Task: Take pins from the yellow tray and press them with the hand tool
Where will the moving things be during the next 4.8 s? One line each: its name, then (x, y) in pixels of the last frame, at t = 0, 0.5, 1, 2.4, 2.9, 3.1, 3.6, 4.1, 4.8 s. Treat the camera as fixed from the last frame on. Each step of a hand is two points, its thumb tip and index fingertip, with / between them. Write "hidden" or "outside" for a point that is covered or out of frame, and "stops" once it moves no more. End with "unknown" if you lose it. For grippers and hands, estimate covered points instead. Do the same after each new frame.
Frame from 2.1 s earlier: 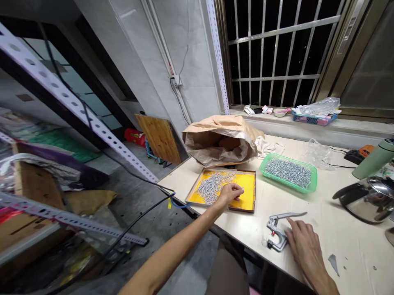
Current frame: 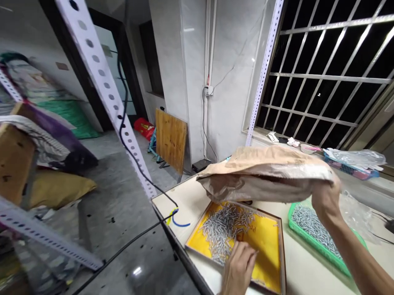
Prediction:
brown paper sack: (266, 175) (257, 176) (247, 176) stops
left hand: (250, 255)/(254, 259) (248, 254)/(253, 258) (243, 249)/(248, 252) outside outside outside outside outside outside
right hand: (314, 173)/(304, 170) (308, 172)/(298, 168) (335, 247)/(332, 207) outside unknown

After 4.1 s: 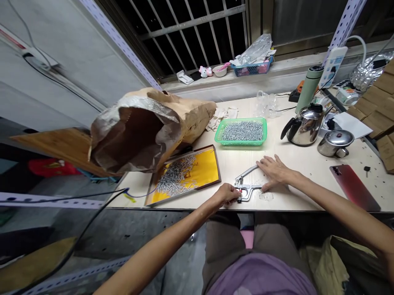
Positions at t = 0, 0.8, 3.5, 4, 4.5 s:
clear plastic bag: (265, 104) (265, 104) (258, 99) (238, 68) (223, 89)
left hand: (244, 194)/(235, 199) (245, 188)/(244, 185) (255, 186)/(259, 173) unknown
right hand: (262, 191)/(255, 164) (261, 186)/(261, 176) (242, 94)/(248, 93) (232, 44)/(230, 62) (220, 116)/(225, 115)

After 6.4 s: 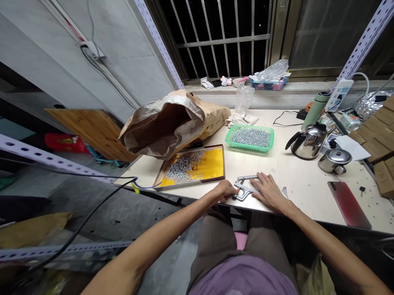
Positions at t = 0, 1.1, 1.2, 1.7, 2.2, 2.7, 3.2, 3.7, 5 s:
left hand: (241, 192)/(233, 194) (242, 192)/(233, 195) (243, 192)/(233, 195) (241, 191)/(233, 194) (241, 195)/(236, 198) (239, 196)/(235, 198) (240, 183)/(236, 189) (242, 174)/(238, 179) (206, 151)/(204, 153)
right hand: (253, 192)/(251, 179) (253, 194)/(252, 180) (253, 193)/(254, 177) (255, 195)/(256, 174) (259, 193)/(258, 190) (261, 187)/(262, 190) (263, 193)/(260, 184) (267, 195)/(265, 185) unknown

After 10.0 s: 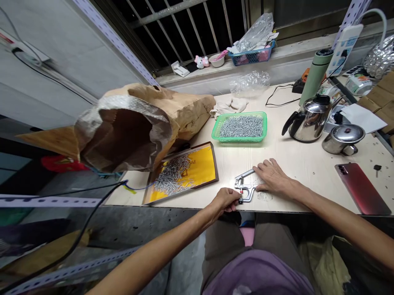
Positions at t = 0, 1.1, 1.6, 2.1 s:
metal hand press pliers: (246, 186) (260, 185) (258, 180) (245, 182)
left hand: (245, 195)/(239, 200) (259, 193)/(260, 175) (258, 181)/(256, 181) (267, 198)/(269, 188)
right hand: (256, 189)/(254, 170) (263, 194)/(259, 175) (262, 180)/(264, 181) (263, 163)/(264, 166)

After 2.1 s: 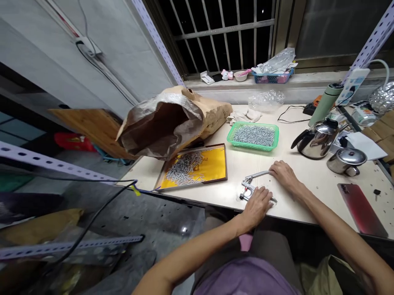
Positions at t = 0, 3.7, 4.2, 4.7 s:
left hand: (272, 204)/(274, 196) (206, 157)/(207, 154) (199, 165)/(201, 166) (205, 161)/(205, 165)

